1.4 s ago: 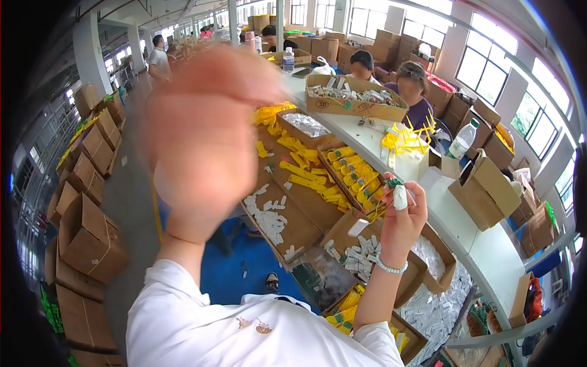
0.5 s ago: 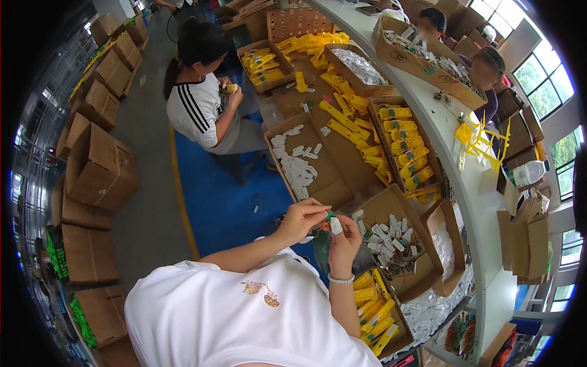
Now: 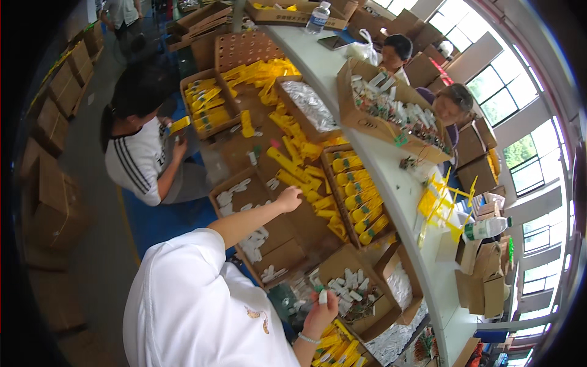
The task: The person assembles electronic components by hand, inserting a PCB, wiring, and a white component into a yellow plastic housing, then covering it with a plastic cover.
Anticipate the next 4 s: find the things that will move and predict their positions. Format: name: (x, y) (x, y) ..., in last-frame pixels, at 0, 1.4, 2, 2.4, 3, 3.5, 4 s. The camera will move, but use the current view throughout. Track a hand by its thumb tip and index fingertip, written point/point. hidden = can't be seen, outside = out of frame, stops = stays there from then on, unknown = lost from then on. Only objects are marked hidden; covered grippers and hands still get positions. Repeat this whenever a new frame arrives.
green circuit board with wires and white component: (319, 288) (307, 284) (302, 308) (311, 325) (313, 328) (310, 331) (308, 330)
yellow plastic housing: (295, 183) (315, 275) (319, 297) (334, 317) (337, 316) (331, 319) (327, 318)
left hand: (299, 200)/(301, 193) (301, 282)/(324, 266) (295, 303)/(310, 293) (305, 322)/(319, 315) (306, 327)/(321, 320) (304, 330)/(317, 322) (301, 328)/(315, 323)
right hand: (323, 294)/(325, 292) (318, 288)/(316, 283) (315, 311)/(314, 305) (323, 326)/(323, 320) (325, 328)/(326, 323) (324, 330)/(331, 318) (319, 333)/(324, 315)

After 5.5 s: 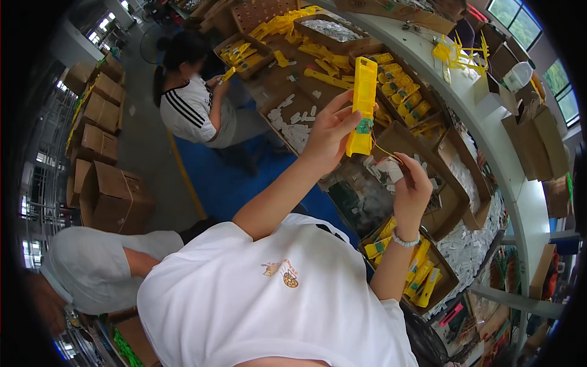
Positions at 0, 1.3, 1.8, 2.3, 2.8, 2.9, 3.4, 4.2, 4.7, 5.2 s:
green circuit board with wires and white component: (364, 127) (365, 190) (361, 202) (356, 204) (366, 210) (359, 197) (343, 187) (230, 173) (282, 102) (332, 99)
yellow plastic housing: (362, 106) (390, 164) (391, 173) (382, 182) (388, 186) (380, 175) (359, 171) (230, 168) (286, 90) (335, 85)
left hand: (359, 110)/(359, 89) (379, 170)/(392, 160) (379, 183)/(389, 171) (368, 173)/(388, 186) (376, 178)/(390, 189) (369, 171)/(380, 178) (349, 171)/(351, 166) (227, 160)/(233, 162) (280, 84)/(290, 87) (332, 77)/(345, 80)
right hand: (390, 174)/(393, 157) (441, 166)/(449, 163) (441, 187)/(449, 183) (425, 184)/(438, 162) (400, 160)/(399, 150) (389, 162)/(385, 149) (368, 171)/(366, 158) (324, 164)/(326, 161) (336, 130)/(336, 123) (339, 131)/(340, 121)

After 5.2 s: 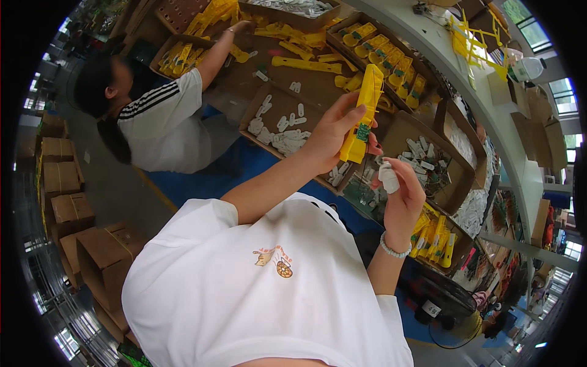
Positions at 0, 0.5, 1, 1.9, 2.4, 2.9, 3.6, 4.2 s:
green circuit board with wires and white component: (363, 133) hidden hidden hidden (443, 231) (436, 242) (444, 241) (437, 249)
yellow plastic housing: (363, 113) (434, 167) (457, 199) (457, 198) (440, 197) (438, 206) (444, 204) (443, 212)
small white plastic cover: (384, 167) (436, 208) (453, 231) (446, 242) (439, 223) hidden hidden hidden
left hand: (361, 105)/(370, 100) (441, 170)/(447, 154) (461, 220)/(466, 200) (456, 227)/(464, 204) (446, 202)/(457, 199) (453, 219)/(459, 214) (458, 221)/(466, 218) (454, 217)/(461, 222)
right hand: (385, 180)/(384, 168) (438, 214)/(446, 202) (456, 238)/(466, 226) (455, 239)/(458, 231) (445, 244)/(456, 239) (437, 249)/(447, 245) (449, 252)/(465, 237) (443, 258)/(452, 247)

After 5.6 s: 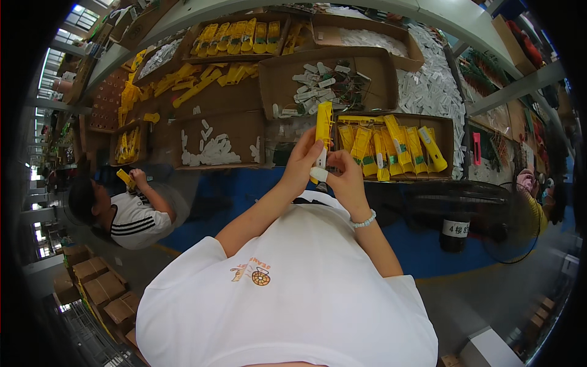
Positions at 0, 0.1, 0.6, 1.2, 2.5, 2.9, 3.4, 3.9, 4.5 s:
yellow plastic housing: (322, 138) (331, 147) (383, 142) (387, 141) (389, 146) (389, 146) hidden hidden hidden
green circuit board with wires and white component: hidden hidden hidden hidden hidden hidden hidden (350, 80) (357, 46)
yellow housing with white cover fitted: (432, 149) (432, 149) (432, 149) (432, 149) (435, 135) (430, 144) (430, 144) hidden hidden
left hand: (316, 137)/(325, 132) (328, 148)/(334, 140) (300, 179)/(300, 171) (276, 189)/(274, 184) (260, 222)/(261, 220) (262, 223)/(263, 220) (252, 229)/(252, 226) (225, 168)/(226, 165) (225, 140)/(227, 134)
right hand: (319, 172)/(328, 163) (330, 176)/(339, 170) (395, 151)/(401, 146) (390, 152)/(394, 144) (436, 142)/(438, 141) (407, 125)/(412, 122) (348, 90)/(350, 86) (349, 92)/(351, 87) (357, 47)/(354, 34)

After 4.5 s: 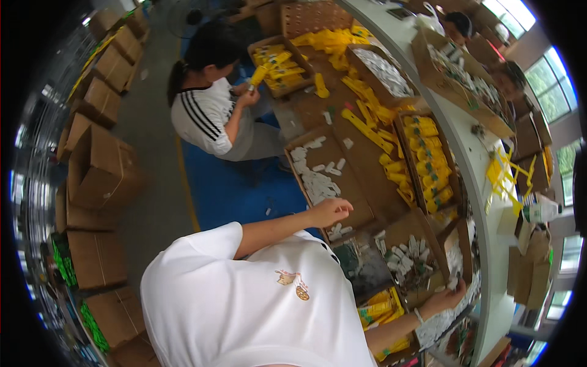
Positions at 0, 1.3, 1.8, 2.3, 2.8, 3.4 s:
green circuit board with wires and white component: (454, 282) (399, 223) (428, 318) (409, 321) (396, 282) (386, 290)
left hand: (346, 213)/(349, 209) (374, 200)/(380, 199) (422, 233)/(424, 234) (367, 211)/(375, 209) (330, 226)/(336, 224) (368, 183)/(372, 178)
right hand: (453, 282)/(462, 275) (398, 233)/(406, 232) (420, 325)/(428, 326) (403, 327)/(407, 326) (394, 289)/(398, 287) (386, 298)/(389, 295)

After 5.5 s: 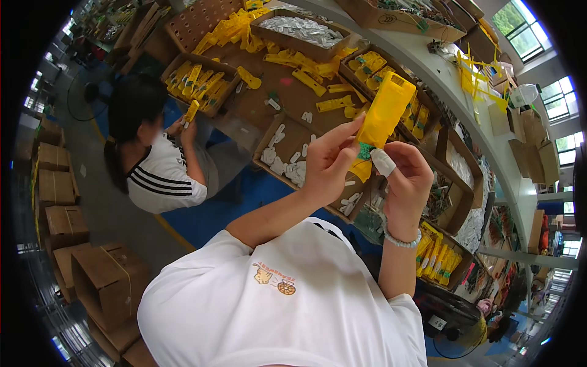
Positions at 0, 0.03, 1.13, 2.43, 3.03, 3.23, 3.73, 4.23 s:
green circuit board with wires and white component: (366, 150) (366, 152) (442, 205) (427, 284) (427, 295) (427, 301) (413, 274) (380, 258)
yellow plastic housing: (381, 124) (381, 123) (431, 151) (417, 215) (418, 243) (419, 251) (401, 228) (370, 228)
left hand: (354, 142)/(362, 115) (353, 145)/(362, 117) (445, 211)/(456, 176) (437, 270)/(442, 247) (440, 282)/(450, 272) (443, 291)/(452, 282) (423, 259)/(422, 249) (383, 245)/(383, 236)
right hand: (380, 157)/(384, 144) (380, 158)/(386, 145) (421, 234)/(423, 214) (469, 267)/(478, 267) (461, 262)/(470, 253) (458, 259)/(461, 254) (439, 261)/(435, 247) (397, 238)/(393, 224)

